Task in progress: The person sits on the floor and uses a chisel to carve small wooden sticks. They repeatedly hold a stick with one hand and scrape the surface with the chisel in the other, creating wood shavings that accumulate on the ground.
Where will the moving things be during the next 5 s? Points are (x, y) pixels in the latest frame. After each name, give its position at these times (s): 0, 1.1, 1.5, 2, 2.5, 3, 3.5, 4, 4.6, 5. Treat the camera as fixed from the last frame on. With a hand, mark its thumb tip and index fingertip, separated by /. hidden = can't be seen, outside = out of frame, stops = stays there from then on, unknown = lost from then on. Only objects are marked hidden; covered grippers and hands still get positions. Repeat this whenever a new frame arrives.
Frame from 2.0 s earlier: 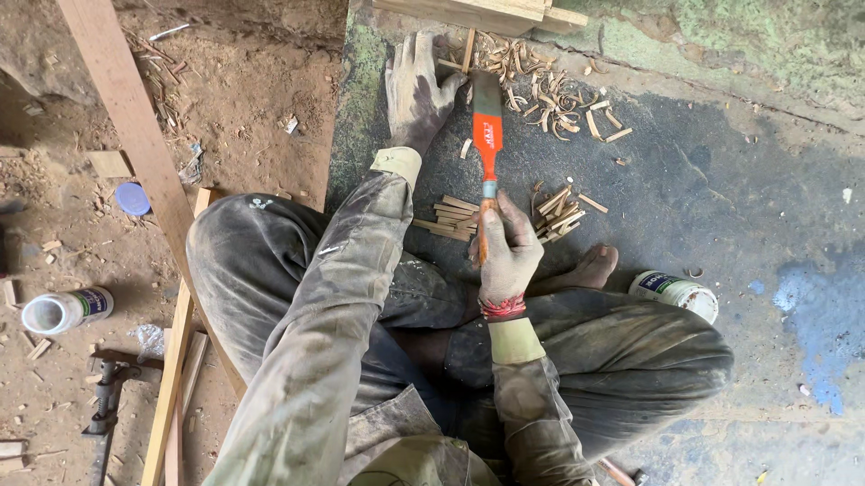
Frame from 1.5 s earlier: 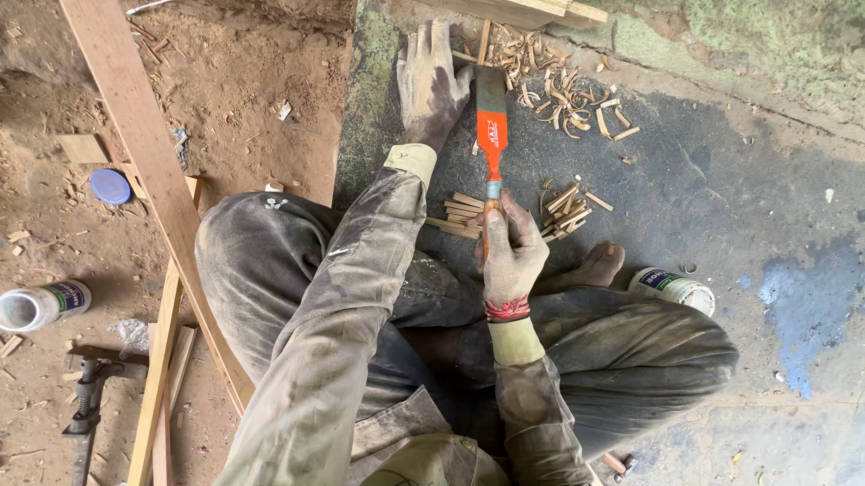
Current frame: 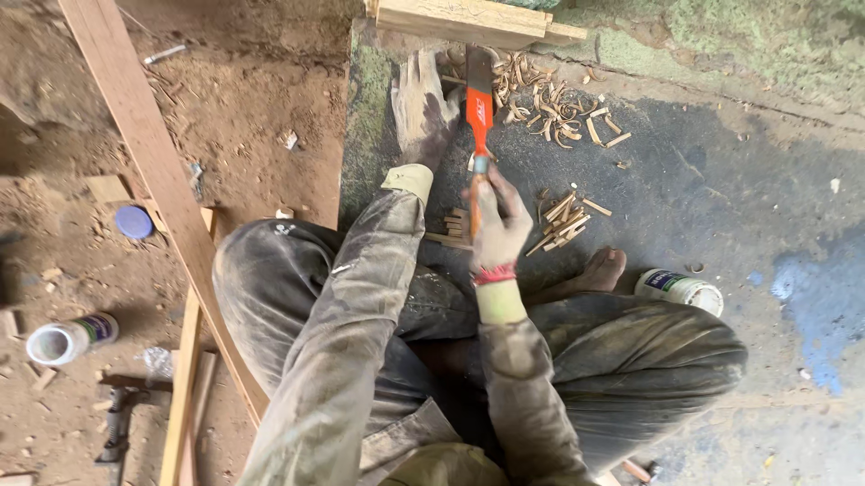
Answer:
orange chisel with wooden handle: (480, 146) (488, 155) (520, 185) (501, 180) (489, 181) (478, 160) (542, 164) (502, 169) (491, 177) (482, 165)
small wooden stick: hidden (478, 58) (473, 69) (476, 76) (478, 70) (478, 58) (476, 73) (473, 73) (477, 68) (479, 62)
left hand: (455, 95)/(431, 60) (453, 93)/(427, 55) (466, 90)/(462, 81) (472, 102)/(461, 97) (465, 95)/(453, 90) (460, 90)/(451, 89) (467, 89)/(466, 72) (472, 96)/(461, 94) (464, 91)/(457, 90) (464, 89)/(457, 87)
right hand: (479, 193)/(484, 176) (486, 194)/(489, 178) (529, 225)/(529, 206) (506, 224)/(509, 205) (492, 224)/(494, 206) (474, 196)/(480, 182) (551, 211)/(544, 184) (509, 212)/(506, 193) (494, 221)/(495, 203) (481, 201)/(487, 184)

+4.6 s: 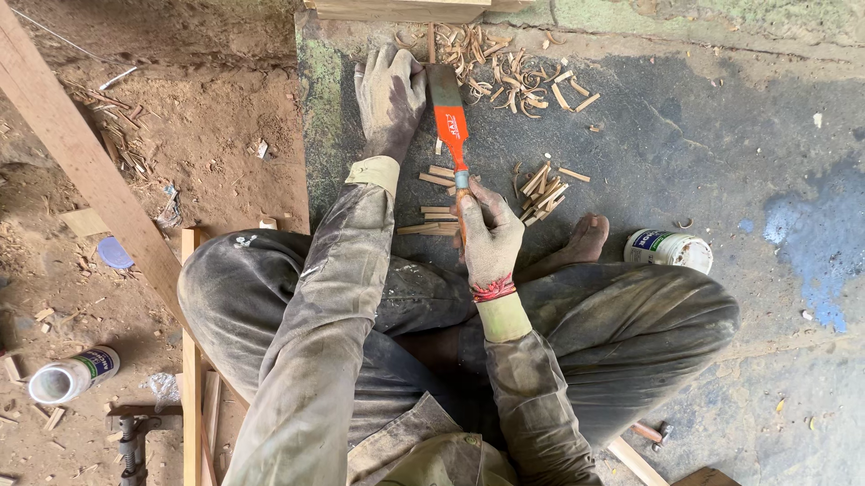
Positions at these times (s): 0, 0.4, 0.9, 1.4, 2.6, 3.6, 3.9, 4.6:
orange chisel with wooden handle: (457, 155) (448, 145) (501, 143) (462, 153) (449, 122) (640, 179) (648, 185) (617, 179)
small wooden stick: (431, 43) (434, 37) (431, 47) (433, 43) hidden (507, 130) (526, 186) (526, 180)
left hand: (422, 69)/(414, 69) (422, 67)/(414, 66) (423, 68)/(415, 51) (431, 77)/(421, 76) (424, 71)/(414, 70) (502, 138)/(504, 127) (529, 191)/(535, 182) (421, 168)/(410, 167)
right hand: (466, 201)/(465, 182) (452, 182)/(457, 163) (522, 194)/(511, 168) (474, 199)/(473, 179) (453, 165)/(457, 147) (638, 230)/(637, 207) (644, 231)/(640, 208) (621, 224)/(619, 202)

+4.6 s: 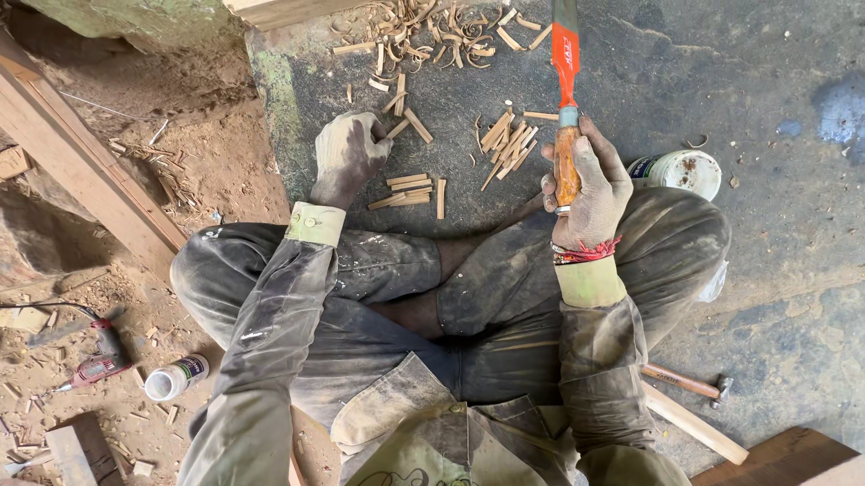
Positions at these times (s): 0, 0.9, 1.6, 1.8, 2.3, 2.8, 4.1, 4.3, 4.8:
orange chisel with wooden handle: (568, 93) (562, 86) (487, 98) (422, 118) (424, 126) (396, 116) (403, 106) (387, 115) (386, 112)
small wooden stick: (396, 130) (363, 36) (353, 21) (350, 22) (351, 18) (354, 24) (357, 28) (356, 18) (357, 14)
left hand: (387, 139)/(378, 140) (357, 43)/(356, 32) (366, 44)/(347, 47) (360, 45)/(344, 30) (361, 49)/(356, 28) (362, 52)/(332, 28) stops
right hand: (582, 141)/(582, 119) (580, 134)/(577, 113) (500, 152)/(506, 126) (441, 164)/(446, 143) (439, 168)/(442, 150) (412, 160)/(418, 140) (419, 147)/(422, 128) (405, 157)/(407, 137) (402, 151)/(402, 136)

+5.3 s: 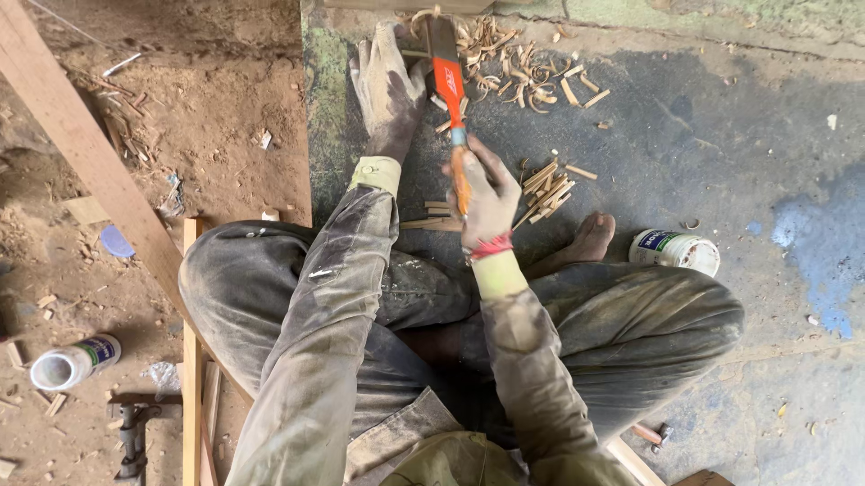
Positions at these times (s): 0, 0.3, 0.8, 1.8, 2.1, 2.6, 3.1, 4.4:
orange chisel with wooden handle: (454, 115) (529, 151) (488, 154) (453, 139) (456, 119) (459, 153) (453, 127) (485, 154)
left hand: (424, 62)/(400, 30) (430, 61)/(419, 42) (435, 68)/(421, 68) stops
right hand: (473, 161)/(471, 140) (546, 199)/(535, 173) (502, 200)/(498, 180) (459, 179)/(462, 162) (473, 167)/(471, 145) (474, 197)/(472, 178) (460, 170)/(462, 153) (499, 200)/(496, 179)

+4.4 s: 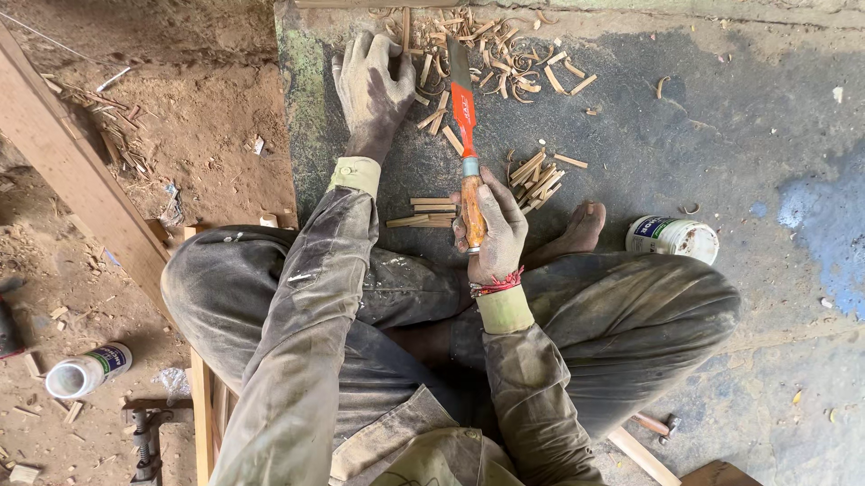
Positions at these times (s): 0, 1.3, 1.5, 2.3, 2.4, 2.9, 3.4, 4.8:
orange chisel with wooden handle: (468, 143) (434, 135) (423, 110) (438, 141) (437, 135) (451, 115) (453, 143) (434, 111)
right hand: (485, 190)/(481, 169) (434, 175)/(442, 153) (429, 153)/(436, 130) (445, 185)/(448, 164) (443, 179)/(446, 159) (472, 164)/(468, 139) (467, 191)/(468, 170) (440, 155)/(442, 137)

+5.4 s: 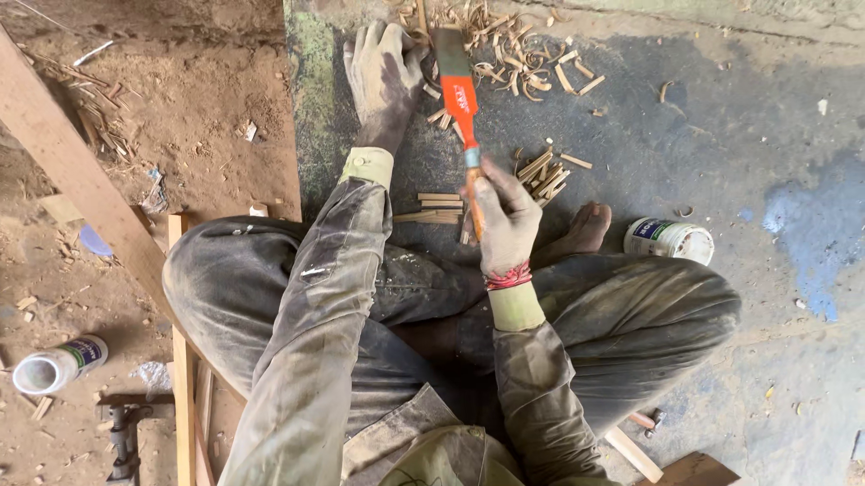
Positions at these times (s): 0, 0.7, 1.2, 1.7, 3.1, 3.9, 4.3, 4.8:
orange chisel with wooden handle: (468, 135) (544, 171) (650, 196) (635, 196) (612, 190) (618, 189) (626, 195) (624, 194)
small wooden stick: (422, 18) (413, 3) (509, 102) (514, 167) stops
left hand: (421, 45)/(408, 47) (384, 3)/outside (492, 104)/(496, 84) (500, 176)/(503, 161) (370, 167)/(373, 151) (361, 24)/(355, 23) outside/(365, 2) (434, 39)/(426, 42)
right hand: (481, 180)/(481, 157) (548, 222)/(548, 200) (637, 255)/(641, 224) (623, 251)/(625, 223) (607, 242)/(613, 216) (612, 243)/(613, 217) (619, 248)/(617, 222) (618, 248)/(615, 224)

